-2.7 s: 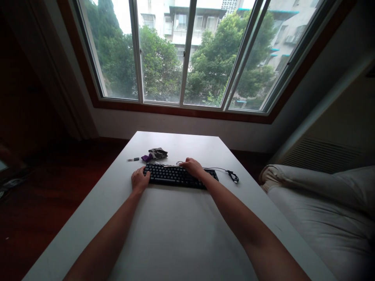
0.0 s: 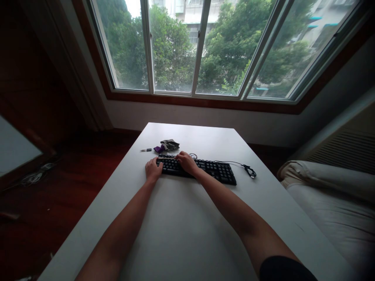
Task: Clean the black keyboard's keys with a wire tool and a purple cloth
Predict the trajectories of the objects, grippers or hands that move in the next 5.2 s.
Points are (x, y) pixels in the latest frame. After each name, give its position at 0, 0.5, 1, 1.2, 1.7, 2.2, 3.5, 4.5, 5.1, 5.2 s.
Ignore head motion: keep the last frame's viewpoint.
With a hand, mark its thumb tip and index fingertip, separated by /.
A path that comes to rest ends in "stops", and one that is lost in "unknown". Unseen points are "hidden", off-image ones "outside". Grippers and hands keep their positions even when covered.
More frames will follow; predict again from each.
thin wire cleaning brush: (173, 157) (185, 159) (172, 157) (174, 157) (188, 159) (172, 157) (176, 157) (210, 164) (184, 160) (183, 160)
right hand: (179, 159)/(175, 160) (192, 161)/(187, 162) (178, 159)/(175, 160) (180, 160)/(177, 161) (194, 162)/(190, 162) (178, 158)/(175, 158) (182, 159)/(179, 159) (217, 167)/(211, 166) (191, 162)/(186, 161) (191, 162)/(185, 161)

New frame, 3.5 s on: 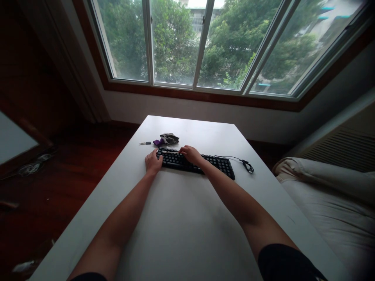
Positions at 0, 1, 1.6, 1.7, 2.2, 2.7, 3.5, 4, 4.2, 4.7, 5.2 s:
thin wire cleaning brush: (176, 151) (210, 159) (184, 155) (183, 154) (216, 161) (194, 156) (230, 162) (218, 161) (208, 158) (231, 164) (239, 166)
right hand: (182, 153)/(179, 153) (217, 162)/(211, 160) (192, 156)/(186, 155) (191, 157)/(186, 155) (224, 164)/(217, 162) (202, 157)/(196, 157) (238, 165)/(232, 163) (226, 162)/(220, 160) (216, 160)/(210, 158) (241, 167)/(234, 165) (247, 168)/(243, 166)

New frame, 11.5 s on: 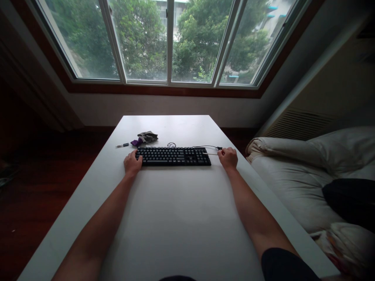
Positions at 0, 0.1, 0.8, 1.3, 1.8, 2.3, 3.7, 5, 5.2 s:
thin wire cleaning brush: (217, 155) (217, 154) (218, 155) (210, 155) (207, 155) (210, 155) (210, 154) (215, 154) (210, 154)
right hand: (221, 151)/(221, 154) (221, 152)/(221, 155) (222, 153)/(222, 156) (212, 151)/(215, 156) (210, 151)/(212, 156) (214, 151)/(215, 155) (210, 152)/(213, 156) (218, 151)/(217, 153) (212, 152)/(211, 153)

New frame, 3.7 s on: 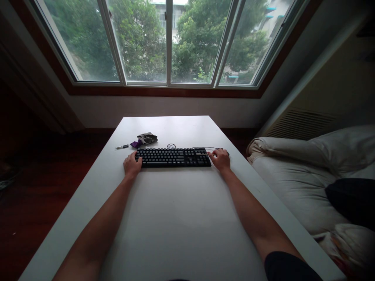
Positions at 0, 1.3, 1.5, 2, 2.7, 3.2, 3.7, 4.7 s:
right hand: (209, 152)/(213, 156) (217, 152)/(216, 154) (211, 153)/(210, 153) (212, 153)/(211, 152) (212, 153)/(210, 151) (211, 153)/(211, 153) (209, 154)/(208, 154) (216, 154)/(214, 154)

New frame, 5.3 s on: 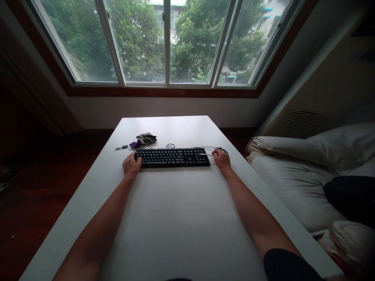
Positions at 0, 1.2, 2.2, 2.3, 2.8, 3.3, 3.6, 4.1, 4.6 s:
thin wire cleaning brush: (213, 155) (209, 154) (215, 154) (215, 154) (209, 154) (205, 154) (202, 155) (204, 154) (207, 157)
right hand: (216, 154)/(212, 154) (212, 153)/(209, 153) (216, 152)/(212, 153) (215, 152)/(211, 153) (210, 152)/(207, 151) (206, 153)/(204, 152) (203, 154)/(201, 153) (205, 153)/(207, 153) (210, 156)/(210, 156)

